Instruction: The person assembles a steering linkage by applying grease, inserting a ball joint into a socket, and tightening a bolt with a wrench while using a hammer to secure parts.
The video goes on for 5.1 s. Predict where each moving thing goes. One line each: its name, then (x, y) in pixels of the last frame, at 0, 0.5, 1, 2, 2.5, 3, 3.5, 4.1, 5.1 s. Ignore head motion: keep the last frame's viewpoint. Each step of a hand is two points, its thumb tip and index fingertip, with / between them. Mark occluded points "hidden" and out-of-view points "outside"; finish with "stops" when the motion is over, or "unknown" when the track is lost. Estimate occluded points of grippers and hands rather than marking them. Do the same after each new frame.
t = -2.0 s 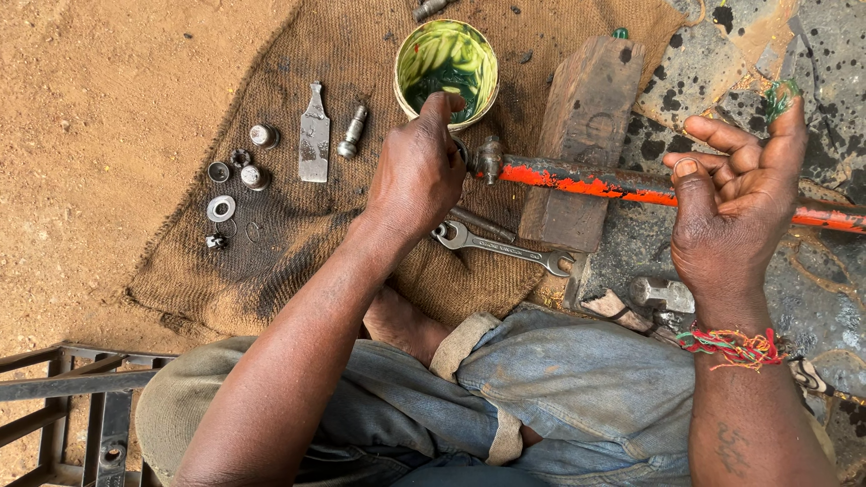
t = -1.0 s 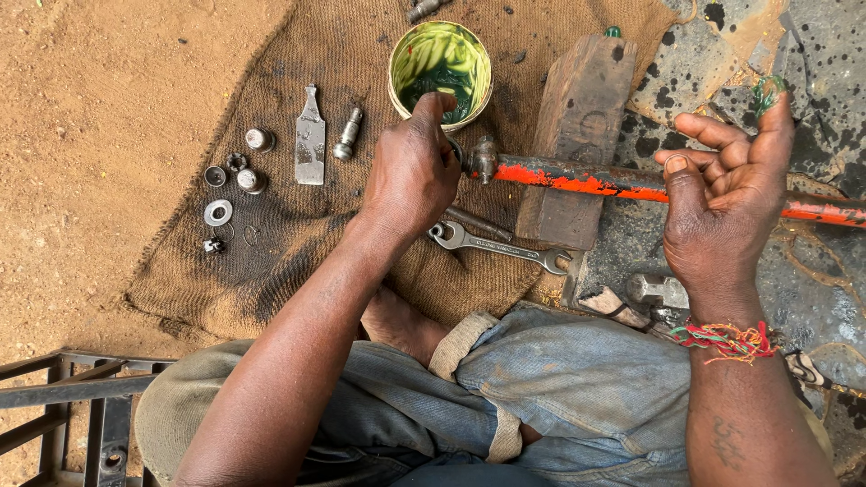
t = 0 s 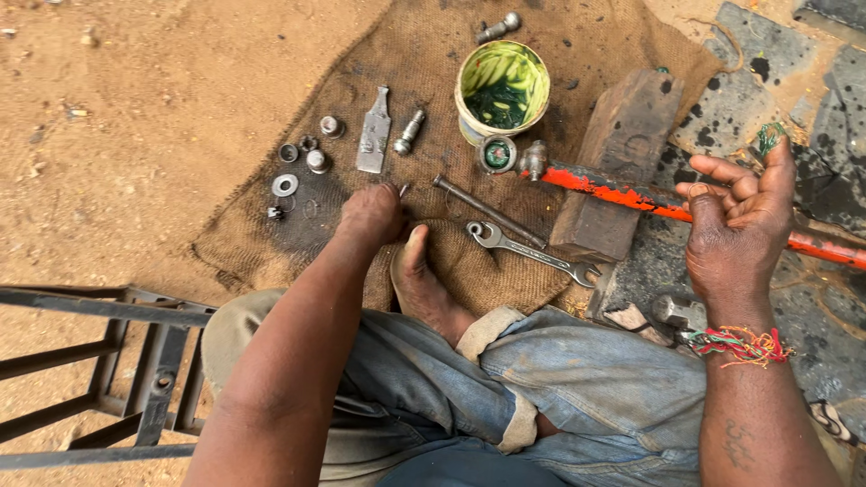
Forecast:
threaded metal socket cap: (318, 161) (318, 161) (318, 161) (318, 161) (409, 84) (433, 64) (423, 46) outside (608, 184)
small dark metal ball-seat cup: (288, 153) (288, 153) (288, 153) (288, 153) (288, 153) (288, 153) (288, 153) (288, 153) outside
left hand: (407, 222)/(387, 210) (368, 243)/(325, 227) (346, 219)/(349, 212) unknown
right hand: (700, 195)/(780, 145) (659, 192)/(722, 138) (632, 196)/(683, 135) outside outside (613, 91)/(561, 57) (566, 72)/outside (306, 152)/(278, 110) outside

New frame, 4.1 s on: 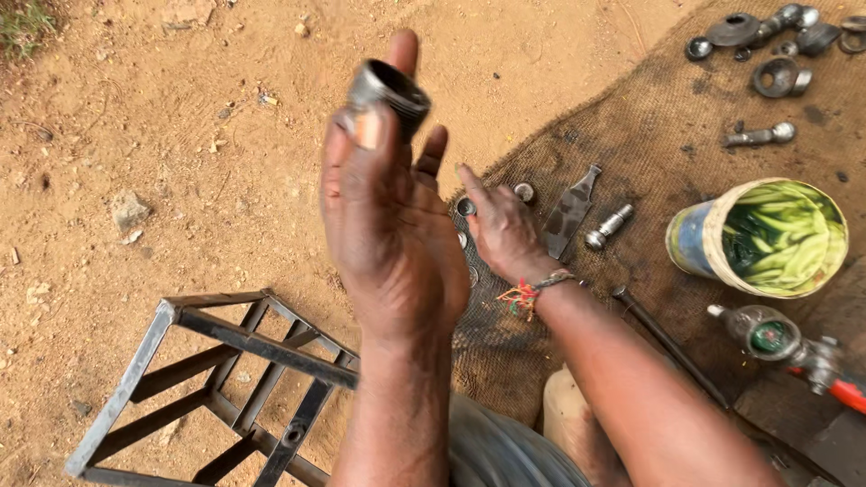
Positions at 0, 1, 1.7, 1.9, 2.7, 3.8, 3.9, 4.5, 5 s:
threaded metal socket cap: (390, 96) outside outside stops
small dark metal ball-seat cup: (465, 207) outside outside hidden hidden outside outside (766, 476) outside
black and beige striped rag: outside outside outside outside outside outside outside (768, 484) (779, 473)
left hand: (371, 142)/(385, 107) outside outside outside outside outside/(788, 464) (781, 470)/(782, 451) (769, 450)/(788, 466) outside
right hand: (472, 216)/(466, 168) outside outside outside outside outside (849, 485)/outside outside outside

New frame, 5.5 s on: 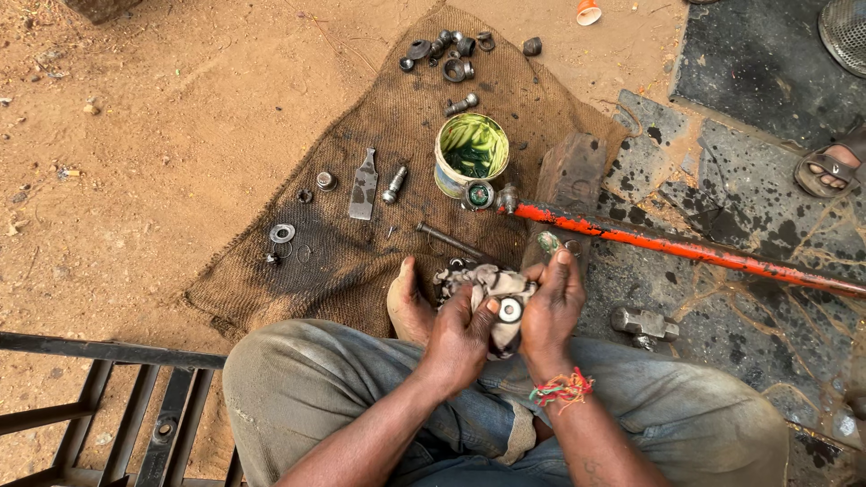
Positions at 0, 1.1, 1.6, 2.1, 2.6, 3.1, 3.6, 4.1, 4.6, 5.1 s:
small dark metal ball-seat cup: (509, 310) (507, 305) (488, 280) (494, 290) (503, 293) (503, 312) (493, 286) (487, 200) (486, 207) (479, 214)
black and beige striped rag: (490, 295) (512, 293) (502, 279) stops
left hand: (499, 297)/(500, 294) (523, 321)/(498, 304) (468, 272)/(498, 269) (480, 284)/(498, 274) (489, 294)/(506, 277) (504, 328)/(509, 297) (486, 293)/(493, 268) (485, 208)/(490, 194) (463, 232)/(457, 204) (464, 232)/(471, 221)
right hand: (560, 253)/(543, 246) (582, 289)/(572, 251) (549, 338)/(558, 281) (517, 343)/(499, 291) (543, 343)/(510, 296) (533, 382)/(514, 314) (566, 341)/(559, 280) (608, 234)/(634, 196) (538, 206)/(559, 159) (489, 210)/(495, 156)

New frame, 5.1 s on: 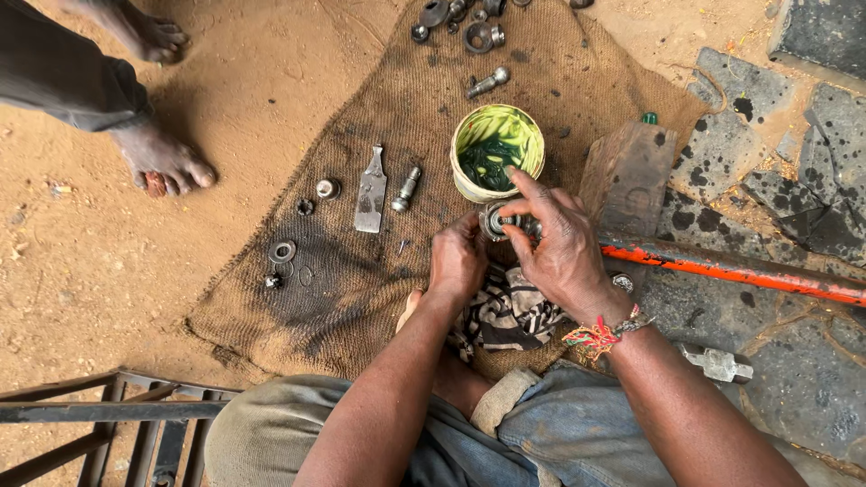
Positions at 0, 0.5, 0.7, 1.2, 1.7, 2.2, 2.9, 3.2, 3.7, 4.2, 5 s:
left hand: (480, 236)/(490, 221) (476, 242)/(482, 240) (475, 241)/(480, 236) (475, 242)/(483, 237) (478, 239)/(484, 234) (482, 238)/(493, 225) (473, 246)/(486, 231) (470, 244)/(486, 216) (472, 248)/(479, 239) (469, 248)/(477, 243) (472, 245)/(475, 223)
right hand: (506, 230)/(514, 167) (503, 233)/(507, 170) (504, 233)/(505, 172) (505, 230)/(511, 173) (503, 239)/(523, 169) (528, 253)/(541, 163) (524, 255)/(532, 173) (527, 258)/(531, 171) (526, 256)/(531, 170) (528, 254)/(532, 167) (524, 256)/(538, 165)

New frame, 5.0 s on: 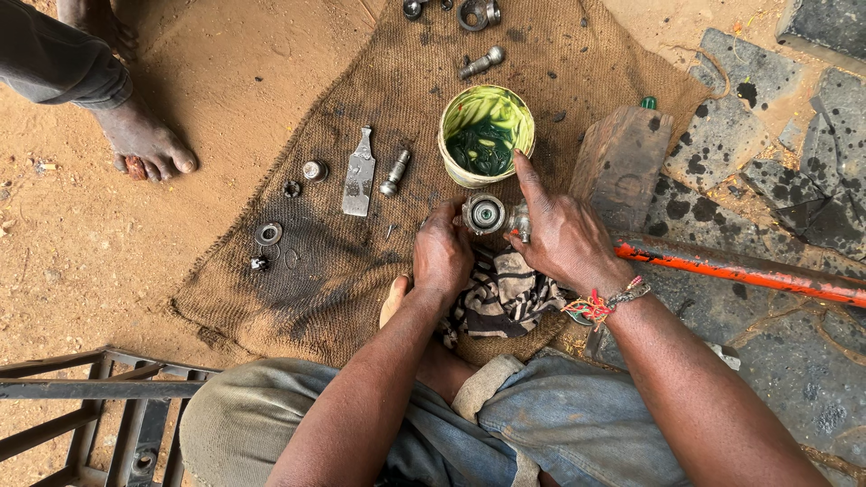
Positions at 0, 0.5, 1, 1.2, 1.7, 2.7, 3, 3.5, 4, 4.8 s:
threaded metal socket cap: hidden (608, 269) (608, 269) (608, 269) (608, 269) (568, 345) (553, 363) (569, 357) (561, 357) (549, 356)
black and beige striped rag: (503, 296) (518, 286) (560, 340) (537, 336) (519, 343) (518, 310) (543, 323) (541, 356) (533, 403) (522, 329)
left hand: (460, 229)/(463, 206) (519, 313)/(508, 259) (535, 352)/(506, 302) (548, 356)/(511, 315) (519, 304)/(529, 305) (525, 305)/(548, 296) (544, 316)/(553, 303) (552, 325)/(573, 334) (552, 316)/(580, 346) (538, 292)/(546, 305)
right hand: (512, 240)/(527, 145) (586, 240)/(592, 167) (665, 314)/(571, 299) (560, 327)/(505, 322) (592, 311)/(606, 288) (570, 377)/(562, 327) (546, 387)/(545, 345) (562, 393)/(569, 343) (558, 413)/(556, 367) (544, 371)/(558, 351)

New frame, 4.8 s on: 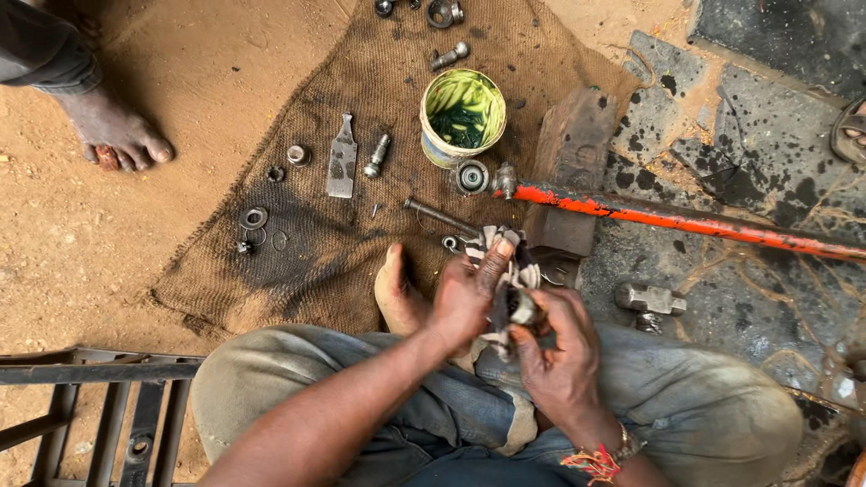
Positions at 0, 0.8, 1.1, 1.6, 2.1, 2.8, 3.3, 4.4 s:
threaded metal socket cap: (522, 307) (568, 320) (565, 324) (566, 302) (567, 278) (562, 263) (534, 270) (525, 292)
black and beige striped rag: (498, 281) (510, 257) (559, 267) (539, 311) (512, 309) (507, 297) (503, 292) (494, 270)
left hand: (508, 252)/(514, 268) (507, 255)/(513, 263) (555, 317)/(555, 304) (546, 293)/(541, 291) (508, 265)/(524, 259) (490, 245)/(515, 248) (496, 248)/(510, 242) (499, 267)/(491, 236)
right hand: (520, 318)/(529, 302) (587, 338)/(565, 295) (589, 316)/(560, 305) (570, 324)/(566, 308) (564, 306)/(579, 252) (572, 285)/(558, 247) (528, 298)/(534, 251) (509, 318)/(518, 275)

